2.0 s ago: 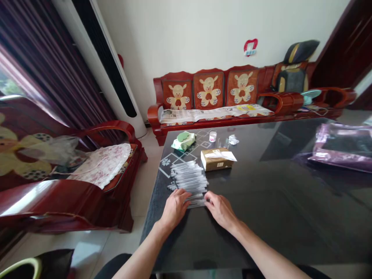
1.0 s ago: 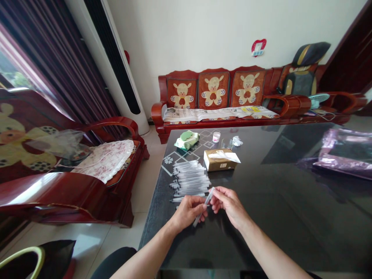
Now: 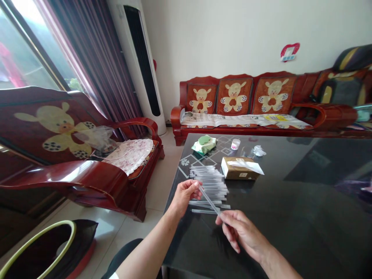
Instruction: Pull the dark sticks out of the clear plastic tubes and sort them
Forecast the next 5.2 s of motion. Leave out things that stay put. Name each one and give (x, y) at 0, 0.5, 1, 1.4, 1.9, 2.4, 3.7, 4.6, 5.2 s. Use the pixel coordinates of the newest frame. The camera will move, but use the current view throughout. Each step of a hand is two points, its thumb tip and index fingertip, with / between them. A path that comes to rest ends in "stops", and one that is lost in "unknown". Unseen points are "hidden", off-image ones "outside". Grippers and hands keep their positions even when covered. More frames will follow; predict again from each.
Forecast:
clear plastic tube: (208, 199) (209, 200) (206, 198) (206, 194) (206, 193) (206, 193) (217, 198) (223, 200) (206, 182)
thin dark stick: hidden hidden hidden hidden hidden hidden hidden (249, 214) (257, 203)
left hand: (198, 183)/(202, 185) (197, 182)/(200, 185) (194, 179)/(197, 181) (203, 187)/(205, 183) (205, 189)/(208, 192) (205, 188)/(208, 192) (217, 193)/(219, 198) (225, 196)/(226, 200) (207, 181)/(208, 183)
right hand: (222, 212)/(218, 224) (220, 213)/(221, 224) (221, 213)/(215, 228) (224, 211)/(219, 225) (224, 209)/(217, 219) (225, 207)/(217, 221) (249, 216)/(252, 223) (240, 217)/(239, 222) (268, 218)/(268, 224)

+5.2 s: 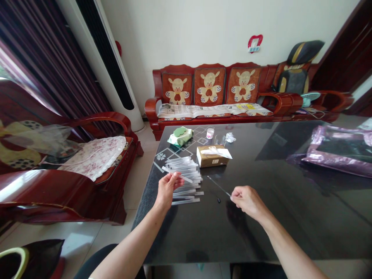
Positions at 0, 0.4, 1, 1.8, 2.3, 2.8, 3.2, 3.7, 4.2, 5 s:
clear plastic tube: (177, 174) (192, 185) (202, 197) (195, 190) (194, 190) (195, 189) (195, 191) (196, 191) (196, 194) (212, 185)
left hand: (178, 173)/(181, 174) (192, 182)/(195, 185) (191, 181)/(196, 179) (185, 176)/(188, 180) (185, 176)/(187, 180) (186, 177)/(188, 180) (186, 180)/(189, 181) (186, 179)/(188, 182) (189, 181)/(191, 186) (177, 178)/(180, 180)
right hand: (234, 197)/(234, 202) (228, 194)/(228, 198) (207, 201)/(204, 209) (206, 197)/(200, 209) (202, 201)/(206, 211) (205, 200)/(205, 211) (207, 197)/(196, 210) (204, 200)/(201, 210) (202, 205)/(205, 214) (217, 194)/(217, 202)

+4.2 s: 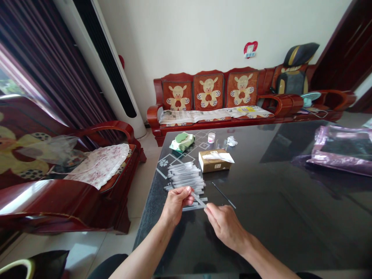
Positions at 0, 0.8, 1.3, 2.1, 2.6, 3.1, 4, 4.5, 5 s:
clear plastic tube: (199, 200) (214, 191) (245, 188) (245, 192) stops
clear plastic tube: hidden hidden hidden (197, 204) (197, 204) (197, 204) (190, 192) stops
small clear end cap: hidden (182, 188) (206, 210) (213, 211) (214, 204) hidden hidden hidden hidden
left hand: (191, 187)/(194, 192) (180, 184)/(183, 186) (209, 213)/(208, 210) (210, 216)/(209, 210) (194, 203)/(197, 206) (196, 205)/(200, 208) (195, 193)/(198, 192) (194, 192)/(198, 196) (195, 192)/(198, 196)
right hand: (205, 211)/(209, 221) (220, 199)/(221, 208) (245, 190)/(248, 191) (220, 207)/(220, 204) (213, 208)/(212, 201) (212, 207)/(209, 197) (206, 201)/(202, 213) (206, 203)/(205, 213) (206, 202)/(205, 211)

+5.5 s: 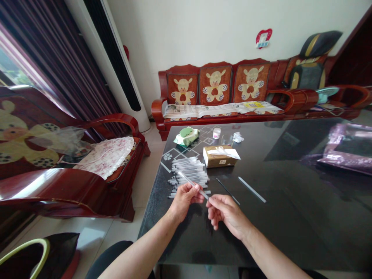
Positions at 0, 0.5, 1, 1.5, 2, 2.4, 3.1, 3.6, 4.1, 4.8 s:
clear plastic tube: (194, 186) (194, 186) (193, 185) (192, 185) (194, 187) (195, 187) (192, 183) (203, 195) (212, 204) (210, 204)
thin dark stick: hidden hidden hidden hidden hidden (212, 202) (235, 186) stops
right hand: (211, 198)/(209, 206) (213, 194)/(207, 206) (211, 199)/(210, 207) (224, 196)/(227, 203) (236, 195)/(238, 199) (214, 200)/(213, 210) (247, 195)/(249, 202) (211, 204)/(210, 216) (212, 201)/(206, 213) (213, 201)/(206, 217)

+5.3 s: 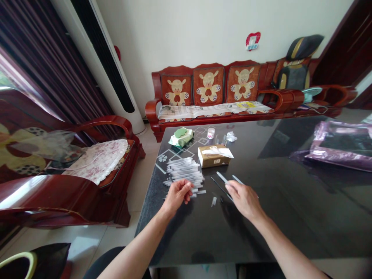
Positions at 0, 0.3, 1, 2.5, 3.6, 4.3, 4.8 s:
clear plastic tube: (225, 181) (241, 182) (241, 183) (236, 186) stops
clear plastic tube: hidden hidden hidden hidden (184, 169) (190, 185) (190, 185)
small clear end cap: (191, 186) (195, 190) (216, 189) stops
left hand: (191, 183)/(193, 188) (196, 188)/(197, 191) (215, 185)/(219, 190) (185, 190)/(188, 186) (185, 180)/(185, 179) (192, 184)/(193, 186) (192, 184)/(192, 186)
right hand: (228, 186)/(227, 190) (243, 186)/(245, 189) (241, 185)/(244, 187) (227, 188)/(227, 191) (210, 194)/(210, 201) (203, 198)/(200, 209) (202, 200)/(204, 205)

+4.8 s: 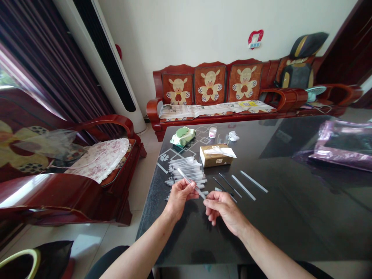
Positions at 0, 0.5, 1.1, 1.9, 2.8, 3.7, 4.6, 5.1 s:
clear plastic tube: (192, 184) (192, 184) (192, 184) (195, 187) (176, 175) (209, 202) (211, 203) (210, 195)
left hand: (195, 184)/(195, 186) (195, 184)/(195, 186) (194, 183)/(195, 186) (197, 186)/(198, 187) (182, 174)/(181, 175) (196, 183)/(199, 183) (197, 187)/(197, 190) (185, 179)/(185, 184)
right hand: (206, 200)/(206, 206) (208, 193)/(203, 205) (206, 196)/(202, 206) (228, 196)/(231, 199) (241, 189)/(244, 197) (212, 199)/(205, 209) (211, 198)/(206, 213) (217, 200)/(217, 208)

